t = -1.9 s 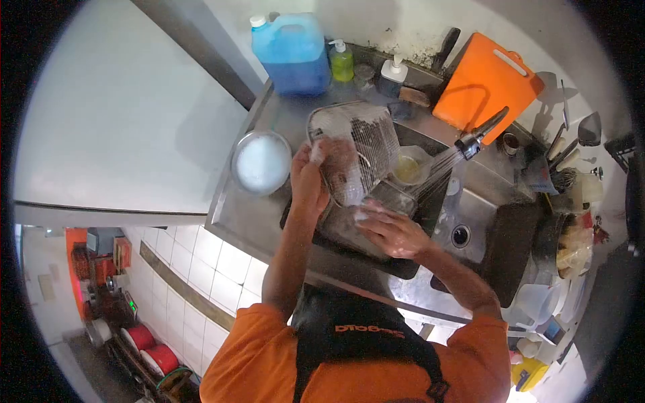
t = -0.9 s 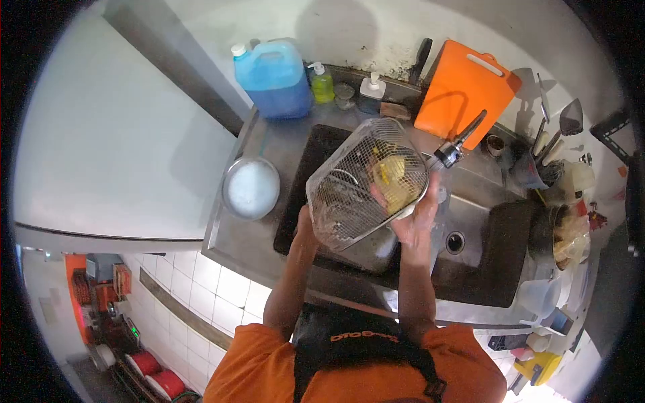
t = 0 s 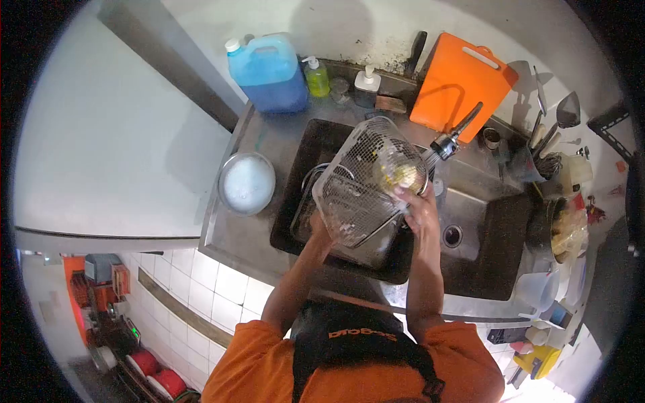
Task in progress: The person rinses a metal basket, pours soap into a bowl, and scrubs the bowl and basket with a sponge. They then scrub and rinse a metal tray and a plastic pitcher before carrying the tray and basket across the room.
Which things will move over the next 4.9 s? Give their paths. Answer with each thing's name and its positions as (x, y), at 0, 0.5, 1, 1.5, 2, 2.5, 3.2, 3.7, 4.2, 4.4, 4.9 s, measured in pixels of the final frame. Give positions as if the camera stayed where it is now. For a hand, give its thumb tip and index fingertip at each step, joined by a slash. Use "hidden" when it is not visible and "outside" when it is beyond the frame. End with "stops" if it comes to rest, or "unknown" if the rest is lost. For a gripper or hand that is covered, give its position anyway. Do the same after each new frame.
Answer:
wire mesh basket: (370, 181) (367, 202) (359, 187) (366, 183) (368, 190) (346, 200) (330, 198) (392, 197) (422, 192) (419, 200) (458, 244)
yellow sponge: (400, 177) (409, 168) (416, 141) (383, 171) (377, 192) (393, 172) (405, 213) (425, 243) (426, 203) (428, 216) (458, 246)
left hand: (332, 202)/(340, 199) (307, 188)/(342, 169) (313, 191)/(342, 173) (329, 194)/(347, 180) (333, 203)/(344, 185) (326, 219)/(328, 205) (254, 168)/(266, 179) (340, 190)/(350, 184) (365, 192)/(374, 185) (363, 193)/(371, 187) (411, 216)/(417, 213)
right hand: (394, 194)/(401, 170) (405, 183)/(401, 161) (412, 151)/(411, 130) (387, 193)/(380, 175) (376, 225)/(369, 209) (402, 183)/(398, 166) (399, 197)/(390, 195) (448, 215)/(436, 206) (442, 208)/(432, 197) (434, 216)/(426, 204) (452, 240)/(462, 232)

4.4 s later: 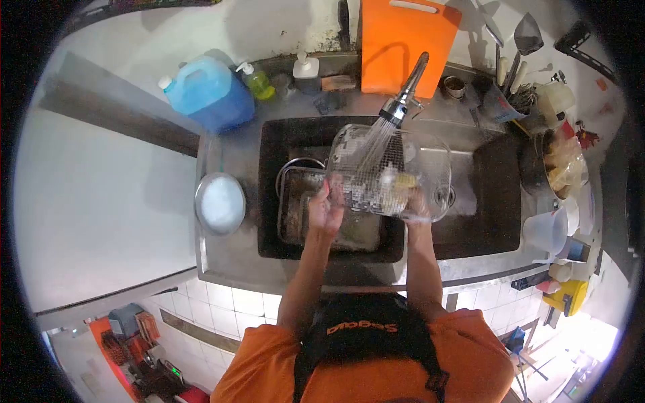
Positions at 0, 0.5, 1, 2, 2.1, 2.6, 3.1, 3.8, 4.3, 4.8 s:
wire mesh basket: (389, 172) (449, 207) (441, 195) (446, 194) (444, 191) (446, 200) stops
yellow sponge: (401, 187) (447, 208) (472, 249) (435, 215) (432, 213) (213, 215) (265, 179) (255, 184) (279, 175) (259, 156)
rectangular steel tray: (331, 210) (331, 210) (331, 210) (303, 204) (303, 208) (299, 224) (277, 206) (289, 180) (275, 172) (286, 188)
left hand: (325, 183)/(333, 174) (384, 191)/(389, 187) (374, 180)/(382, 180) (284, 226)/(279, 215) (288, 229)/(281, 217) (295, 243)/(286, 231) (270, 228)/(262, 206) (267, 213)/(262, 185) (260, 210)/(250, 178) (262, 224)/(254, 198)
right hand: (407, 186)/(396, 175) (438, 203)/(448, 192) (494, 223)/(481, 214) (434, 208)/(444, 206) (424, 204)/(434, 201) (219, 212)/(216, 207) (270, 197)/(267, 184) (273, 196)/(263, 181) (281, 199)/(275, 178) (262, 170)/(267, 142)

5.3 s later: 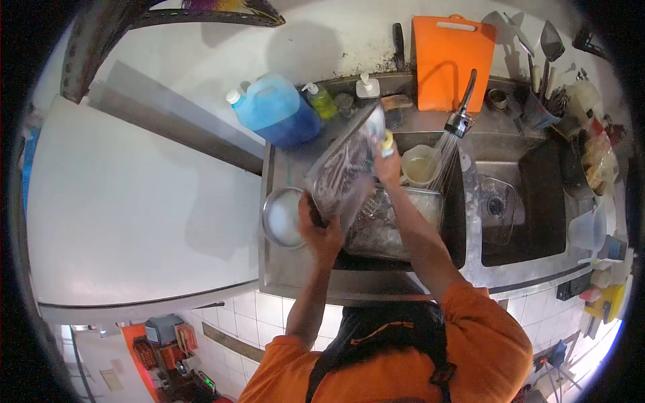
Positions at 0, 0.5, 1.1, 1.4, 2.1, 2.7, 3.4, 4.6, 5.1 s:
yellow sponge: (387, 143) (389, 186) (355, 180) (395, 184) (298, 214) stops
rectangular steel tray: (346, 169) (346, 161) (354, 176) (356, 186) (384, 209) (381, 204) (444, 197) (439, 210) (427, 209)
left hand: (337, 209)/(311, 188) (343, 214)/(313, 198) (347, 207)/(337, 197) (354, 217)/(339, 205) (377, 232)/(372, 223) (382, 228)/(376, 222) (401, 221)/(399, 216) (386, 213)/(385, 206) (402, 236)/(415, 204)
right hand: (376, 142)/(383, 142) (373, 198)/(381, 188) (365, 203)/(365, 174) (407, 201)/(408, 180) (306, 214)/(298, 202) (411, 128)/(411, 129) (487, 204)/(486, 187) (487, 202)/(481, 197) (459, 175)/(440, 176)

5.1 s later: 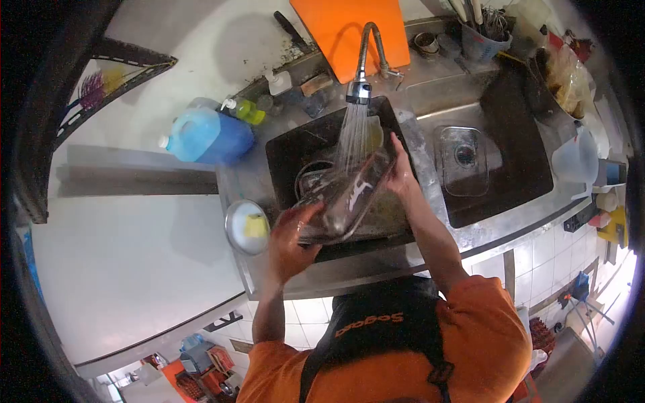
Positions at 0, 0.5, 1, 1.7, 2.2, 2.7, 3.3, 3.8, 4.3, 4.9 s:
wire mesh basket: (464, 161) (464, 161) (464, 161) (464, 161) (464, 161) (464, 161) (465, 153) (478, 145) (476, 123) (387, 174)
rectangular steel tray: (348, 193) (367, 153) (307, 187) (377, 192) (333, 168) (371, 184) (324, 204) (264, 311) (273, 298) (271, 295)
left hand: (315, 232)/(313, 199) (312, 193)/(313, 178) (269, 206)/(248, 183) (321, 190)/(336, 180) (304, 200)/(251, 152) (326, 219)/(324, 209) (290, 266)/(267, 254) (274, 347)/(272, 345) (280, 330)/(280, 327) (276, 327)/(278, 323)
right hand: (387, 142)/(366, 149) (426, 133)/(417, 128) (367, 162)/(356, 167) (429, 170)/(416, 150) (381, 166)/(383, 152) (415, 161)/(410, 135) (474, 157)/(481, 157) (482, 171)/(490, 171) (503, 171)/(501, 157) (423, 195)/(425, 180)

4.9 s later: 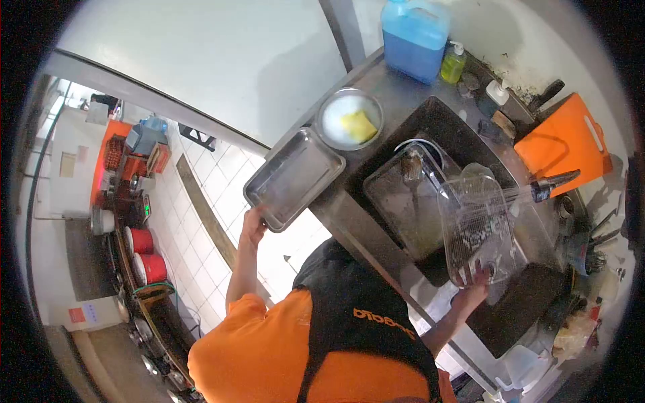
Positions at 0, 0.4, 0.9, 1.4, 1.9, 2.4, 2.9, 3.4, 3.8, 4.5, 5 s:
wire mesh basket: (478, 230) (473, 216) (465, 203) (521, 223) (525, 231) (527, 235) (522, 231) (529, 232) (526, 231) (509, 221) (506, 232)
left hand: (265, 206)/(268, 204) (262, 196)/(246, 187) (440, 143)/(454, 151) (516, 192)/(517, 202) (509, 199)/(505, 202) (502, 199)/(507, 203) (495, 202)/(500, 192) (497, 209)/(506, 201) (499, 196)/(500, 198) (472, 173)/(470, 177) (458, 202)/(466, 197)
right hand: (482, 271)/(487, 263) (482, 245)/(493, 243) (468, 248)/(481, 226) (517, 211)/(527, 205) (511, 215)/(525, 210) (516, 218)/(523, 204) (494, 220)/(507, 204) (512, 209)/(520, 201) (514, 213)/(522, 203) (504, 213)/(508, 201) (512, 195)/(500, 196)

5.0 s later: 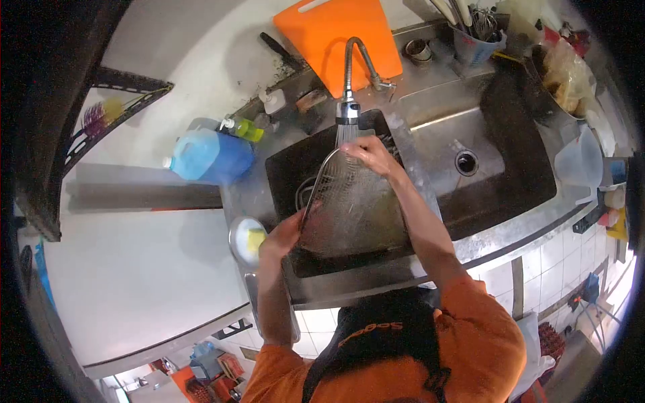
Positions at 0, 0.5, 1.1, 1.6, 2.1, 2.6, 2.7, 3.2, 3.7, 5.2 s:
wire mesh basket: (345, 199) (357, 186) (364, 178) (363, 177) (361, 185) (351, 186) (350, 178) (347, 176) (350, 192) (285, 213)
left hand: (306, 230)/(317, 210) (353, 182)/(353, 169) (348, 164)/(353, 159) (352, 172)/(356, 165) (351, 181)/(353, 167) (332, 190)/(341, 165) (334, 190)/(341, 165) (309, 166)/(324, 166) (281, 202)/(299, 194) (229, 236)/(233, 222)
right hand: (344, 149)/(347, 158) (361, 178)/(355, 162) (359, 178)/(363, 158) (358, 178)/(361, 162) (362, 179)/(354, 168) (365, 151)/(362, 137) (357, 157)/(353, 140) (376, 153)/(381, 137) (408, 163)/(402, 174) (376, 124)/(371, 105)

